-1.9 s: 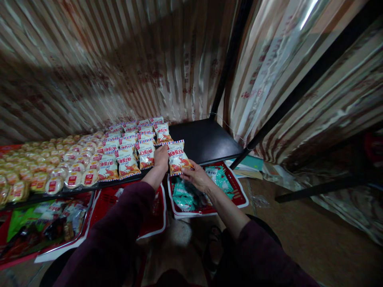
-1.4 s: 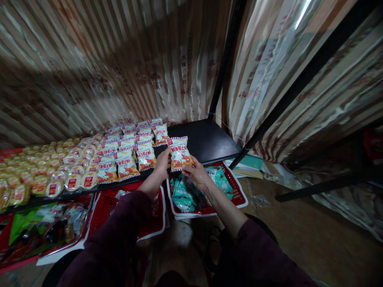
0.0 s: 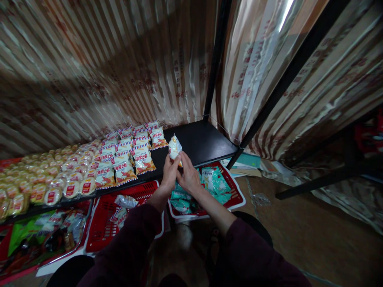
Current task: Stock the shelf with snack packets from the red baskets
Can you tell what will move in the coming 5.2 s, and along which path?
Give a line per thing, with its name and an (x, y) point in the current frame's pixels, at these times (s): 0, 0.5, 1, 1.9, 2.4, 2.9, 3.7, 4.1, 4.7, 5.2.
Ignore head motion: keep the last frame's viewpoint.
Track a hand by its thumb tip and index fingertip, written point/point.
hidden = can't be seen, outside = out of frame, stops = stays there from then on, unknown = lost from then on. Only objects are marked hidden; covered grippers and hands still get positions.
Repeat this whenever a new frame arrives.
white and orange snack packet with striped edges: (175, 150) (173, 160) (178, 171) (173, 169) (168, 156) (171, 155) (169, 150) (166, 146) (160, 143) (159, 142)
left hand: (179, 156)/(177, 152) (177, 170)/(176, 160) (177, 184)/(180, 173) (171, 181)/(174, 171) (173, 167)/(168, 155) (180, 168)/(166, 154) (176, 168)/(163, 152) (173, 165)/(163, 149) (168, 156)/(162, 145) (167, 154)/(161, 144)
right hand: (177, 170)/(179, 152) (184, 162)/(183, 150) (184, 155)/(183, 151) (183, 156)/(182, 151) (176, 162)/(174, 155) (174, 162)/(173, 154) (172, 155)/(174, 149) (171, 152)/(172, 148) (167, 145)/(168, 142) (167, 145)/(166, 142)

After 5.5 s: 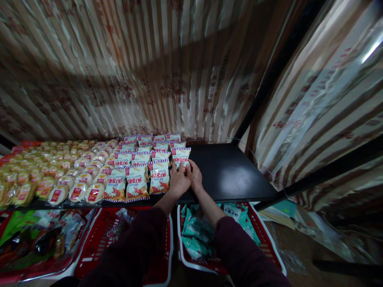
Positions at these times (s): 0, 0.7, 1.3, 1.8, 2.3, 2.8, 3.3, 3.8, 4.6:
left hand: (187, 178)/(181, 163) (185, 177)/(179, 163) (185, 178)/(178, 164) (184, 179)/(177, 164) (185, 181)/(176, 166) (187, 182)/(176, 167) (184, 182)/(177, 169) (185, 184)/(176, 168) (173, 211)/(178, 201)
right hand: (188, 165)/(187, 160) (183, 160)/(185, 154) (182, 161)/(186, 155) (181, 163)/(183, 156) (182, 164)/(184, 157) (183, 166)/(186, 158) (181, 167)/(184, 158) (181, 168)/(185, 159) (172, 192)/(167, 187)

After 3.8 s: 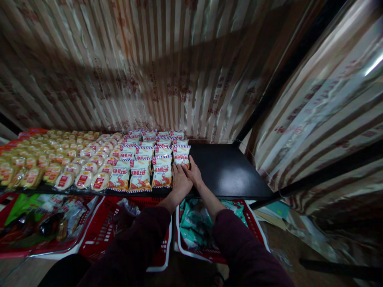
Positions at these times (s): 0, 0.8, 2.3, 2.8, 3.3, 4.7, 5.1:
white and orange snack packet with striped edges: hidden (136, 231) (144, 221) (148, 215) (155, 224) (187, 197) (189, 196)
left hand: (187, 179)/(179, 164) (174, 203)/(180, 194) (146, 220)/(143, 216) (138, 215)/(138, 213) (139, 218)/(137, 209) (180, 212)/(175, 208) (187, 211)/(179, 201)
right hand: (183, 164)/(188, 156) (175, 185)/(171, 180) (141, 222)/(142, 215) (146, 213)/(146, 211) (163, 219)/(161, 218) (193, 200)/(190, 183) (194, 200)/(191, 186)

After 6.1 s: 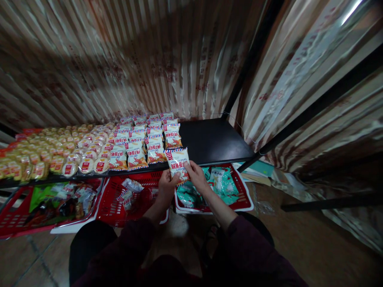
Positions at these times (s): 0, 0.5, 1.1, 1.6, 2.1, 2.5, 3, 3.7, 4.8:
white and orange snack packet with striped edges: (178, 165) (181, 163) (186, 159) (195, 153) (188, 152) (183, 155) (180, 159) (179, 159) (184, 153)
left hand: (179, 173)/(176, 170) (182, 166)/(178, 163) (180, 163)/(175, 154) (192, 158)/(189, 149) (195, 158)/(186, 151) (189, 158)/(183, 155) (181, 158)/(180, 155) (179, 158)/(179, 152) (183, 158)/(177, 149)
right hand: (185, 163)/(182, 166) (190, 161)/(188, 167) (195, 158)/(191, 162) (205, 156)/(201, 150) (201, 161)/(193, 153) (198, 161)/(190, 153) (194, 161)/(188, 154) (189, 163)/(185, 153) (183, 166)/(185, 151)

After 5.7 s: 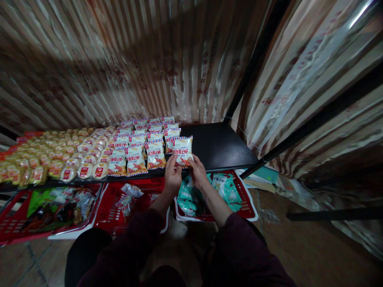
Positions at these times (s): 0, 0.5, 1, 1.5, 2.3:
white and orange snack packet with striped edges: (183, 151) (179, 147) (175, 149) stops
left hand: (181, 167)/(178, 156) (175, 162)/(172, 153) (172, 162)/(171, 155) (172, 164)/(171, 154) (175, 166)/(171, 155)
right hand: (189, 157)/(187, 153) (185, 152)/(184, 149) (182, 155)/(183, 152) (181, 155)/(184, 147) (179, 155)/(181, 145)

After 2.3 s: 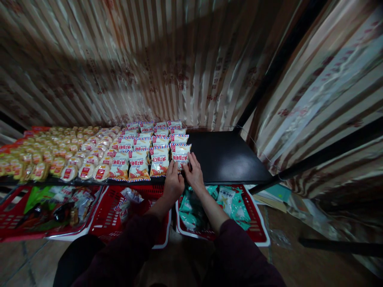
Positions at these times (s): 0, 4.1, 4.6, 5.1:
white and orange snack packet with striped edges: (132, 195) (135, 205) (138, 208) (148, 213)
right hand: (185, 164)/(188, 153) (144, 211)/(144, 204) (145, 214)/(147, 206) (154, 203)/(155, 201)

